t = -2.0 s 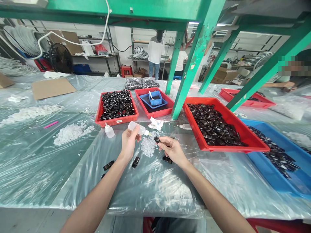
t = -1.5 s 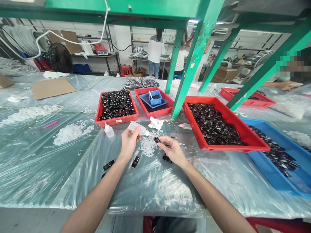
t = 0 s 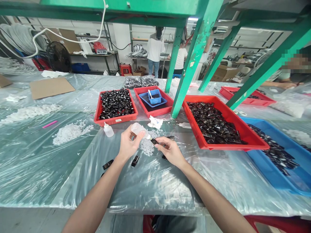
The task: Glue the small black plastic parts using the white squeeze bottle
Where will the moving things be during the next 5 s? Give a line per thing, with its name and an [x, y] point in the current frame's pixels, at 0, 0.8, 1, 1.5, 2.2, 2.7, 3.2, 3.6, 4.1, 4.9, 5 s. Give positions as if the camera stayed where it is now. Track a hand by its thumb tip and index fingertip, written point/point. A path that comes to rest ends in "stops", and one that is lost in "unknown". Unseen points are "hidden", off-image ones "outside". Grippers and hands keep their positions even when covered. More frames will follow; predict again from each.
white squeeze bottle: [139, 129] [139, 130] [139, 129] [133, 125] [129, 124] [129, 124] [129, 125] [129, 124] [131, 125] [137, 127] [137, 127]
small black plastic part: [155, 141] [154, 141] [155, 141] [165, 133] hidden hidden hidden hidden hidden hidden hidden
small black plastic part: [135, 161] [135, 161] [135, 161] [135, 161] [135, 161] [138, 165] [157, 145] [157, 146] [158, 137] stops
left hand: [145, 131]/[142, 133] [145, 131]/[142, 133] [144, 130]/[141, 133] [132, 121]/[135, 127] [128, 120]/[132, 126] [128, 120]/[133, 127] [128, 120]/[134, 127] [128, 120]/[133, 126] [131, 120]/[136, 126] [139, 124]/[141, 130] [139, 124]/[141, 130]
right hand: [155, 144]/[154, 142] [155, 144]/[154, 142] [155, 144]/[154, 142] [165, 136]/[165, 134] [160, 144]/[154, 141] [138, 167]/[136, 164] [156, 146]/[155, 146] [154, 147]/[155, 146] [158, 140]/[157, 136] [155, 141]/[156, 139] [155, 141]/[156, 139]

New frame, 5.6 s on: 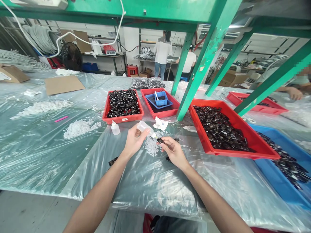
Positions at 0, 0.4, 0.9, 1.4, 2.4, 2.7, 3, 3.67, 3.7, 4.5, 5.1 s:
white squeeze bottle: [145, 128] [146, 129] [146, 129] [145, 129] [144, 128] [138, 124] [135, 123] [116, 118] [115, 118] [119, 119] [123, 119]
small black plastic part: [160, 140] [161, 141] [160, 141] [160, 141] [162, 140] [176, 133] hidden hidden hidden hidden hidden
small black plastic part: hidden hidden hidden hidden hidden hidden hidden [114, 173] [114, 173] [136, 162] [147, 159]
left hand: [152, 129]/[148, 131] [151, 130]/[148, 132] [150, 130]/[147, 133] [150, 130]/[148, 133] [147, 126]/[146, 130] [139, 121]/[140, 128] [136, 119]/[138, 126] [111, 112]/[117, 118] [109, 112]/[116, 117] [117, 114]/[121, 118] [121, 115]/[124, 120]
right hand: [160, 143]/[160, 141] [160, 143]/[161, 141] [160, 144]/[161, 141] [160, 144]/[161, 141] [161, 143]/[161, 141] [176, 136]/[174, 133] [180, 141]/[175, 140] [134, 160]/[128, 160] [131, 161]/[124, 160] [139, 164]/[138, 161] [148, 160]/[144, 159]

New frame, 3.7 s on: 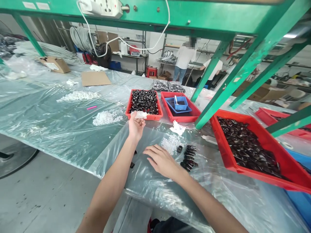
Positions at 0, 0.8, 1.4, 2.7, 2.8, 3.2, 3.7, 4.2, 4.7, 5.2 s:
white squeeze bottle: [139, 115] [144, 117] [147, 117] [160, 125] [161, 125] [162, 126] [163, 127] stops
small black plastic part: [135, 153] hidden hidden [183, 139] [182, 139] [183, 140] [180, 141] [181, 141] stops
small black plastic part: [132, 165] [152, 160] [165, 160] stops
left hand: [137, 109]/[140, 115] [144, 112]/[145, 116] [147, 113]/[148, 118] [161, 122]/[160, 127] [164, 123]/[162, 129] [165, 123]/[163, 130] [167, 126]/[165, 131] [169, 129]/[165, 132] stops
right hand: [148, 158]/[143, 156] [154, 163]/[153, 159] [165, 161]/[160, 159] [179, 142]/[176, 140] [178, 143]/[175, 141] [178, 143]/[175, 141] [177, 143]/[172, 140] [177, 143]/[173, 139] [179, 143]/[174, 139] [180, 144]/[175, 140]

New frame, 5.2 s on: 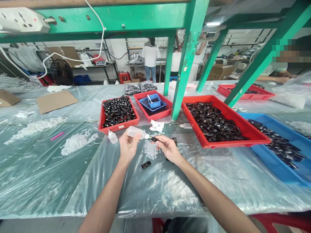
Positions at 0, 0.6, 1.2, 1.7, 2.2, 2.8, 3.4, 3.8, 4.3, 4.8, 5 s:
white squeeze bottle: [137, 133] [137, 132] [132, 130] [131, 130] [130, 130] [131, 130] [131, 130] [133, 130] [136, 131] [137, 132] [138, 132]
small black plastic part: [155, 139] [155, 139] [171, 133] hidden hidden hidden hidden hidden hidden hidden hidden
small black plastic part: [146, 165] [146, 165] [146, 165] [146, 165] [146, 164] [158, 144] [161, 140] [155, 137] [156, 137] [154, 139] [154, 140]
left hand: [140, 132]/[139, 135] [139, 131]/[139, 134] [131, 127]/[135, 131] [131, 126]/[133, 132] [130, 126]/[134, 132] [131, 126]/[134, 133] [131, 126]/[134, 132] [135, 127]/[137, 134] [137, 128]/[139, 133] [140, 130]/[140, 135] [140, 131]/[141, 136]
right hand: [156, 142]/[153, 139] [156, 141]/[153, 139] [167, 134]/[164, 132] [176, 138]/[170, 136] [143, 167]/[142, 166] [156, 145]/[155, 143] [160, 141]/[158, 141] [156, 141]/[156, 139] stops

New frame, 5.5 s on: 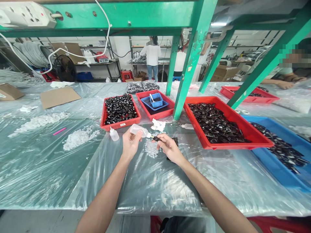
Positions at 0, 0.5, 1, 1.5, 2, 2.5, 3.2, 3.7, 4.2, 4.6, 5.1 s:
small black plastic part: [156, 138] [157, 138] [158, 137] [160, 135] [165, 124] [168, 132] [170, 133] [169, 133] [164, 137] [162, 139] [162, 140]
left hand: [143, 130]/[142, 134] [144, 132]/[143, 133] [140, 128]/[140, 132] [146, 131]/[138, 127] [143, 137]/[141, 130] [157, 143]/[159, 144] [159, 149]/[160, 150] [155, 150]/[157, 151] [153, 138]/[153, 140] [156, 139]/[155, 139] [156, 138]/[155, 139]
right hand: [156, 140]/[157, 139] [157, 140]/[157, 138] [157, 139]/[157, 138] [160, 137]/[161, 136] [162, 128]/[167, 126] [167, 135]/[167, 132] [168, 135]/[167, 133] [167, 136]/[167, 133] [163, 140]/[162, 137] [162, 142]/[160, 140] [161, 143]/[159, 141]

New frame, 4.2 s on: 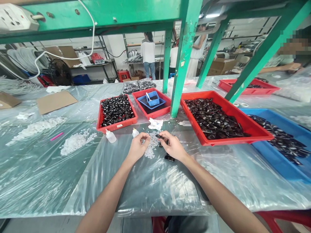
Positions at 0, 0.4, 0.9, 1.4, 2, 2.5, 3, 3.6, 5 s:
small black plastic part: [159, 137] [158, 138] [158, 139] [157, 140] [166, 132] [168, 140] [167, 139] [164, 134] [158, 137]
left hand: [149, 137]/[150, 139] [152, 139]/[152, 139] [152, 137]/[152, 138] [154, 138]/[153, 139] [152, 137]/[152, 138] [152, 139]/[153, 140] [156, 153]/[157, 154] [158, 169]/[161, 170] [153, 138]/[152, 139]
right hand: [159, 139]/[158, 136] [158, 141]/[156, 139] [158, 142]/[156, 140] [158, 142]/[156, 140] [164, 135]/[165, 132] [160, 136]/[167, 144] [165, 140]/[163, 138] [164, 134]/[161, 134] [160, 137]/[158, 137]

